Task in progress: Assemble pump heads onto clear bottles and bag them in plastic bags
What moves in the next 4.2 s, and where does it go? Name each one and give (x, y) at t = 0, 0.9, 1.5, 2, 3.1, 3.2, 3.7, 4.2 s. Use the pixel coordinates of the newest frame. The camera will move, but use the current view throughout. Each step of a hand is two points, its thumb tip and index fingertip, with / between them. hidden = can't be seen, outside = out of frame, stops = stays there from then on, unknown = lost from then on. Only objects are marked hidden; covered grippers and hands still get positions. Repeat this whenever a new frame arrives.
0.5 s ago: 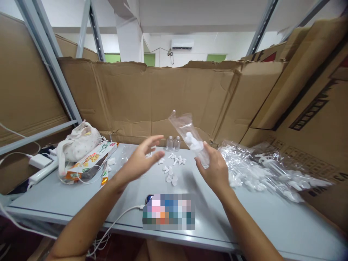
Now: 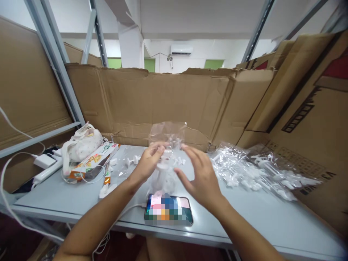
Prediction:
clear plastic bag with bottle and white pump parts: (165, 163) (166, 185) (171, 184) (169, 190) (190, 163) (199, 154) (271, 147) (269, 166)
left hand: (167, 146)/(169, 144) (151, 164)/(163, 161) (160, 166)/(162, 166) (169, 176)/(175, 166) (174, 136)/(175, 134) (172, 137)/(170, 128) (166, 178)/(172, 170) (170, 179)/(176, 174)
right hand: (176, 168)/(181, 146) (200, 168)/(188, 169) (199, 171)/(188, 167) (193, 176)/(173, 173) (173, 184)/(177, 169) (186, 176)/(190, 164) (270, 151)/(275, 149) (245, 143)/(247, 140)

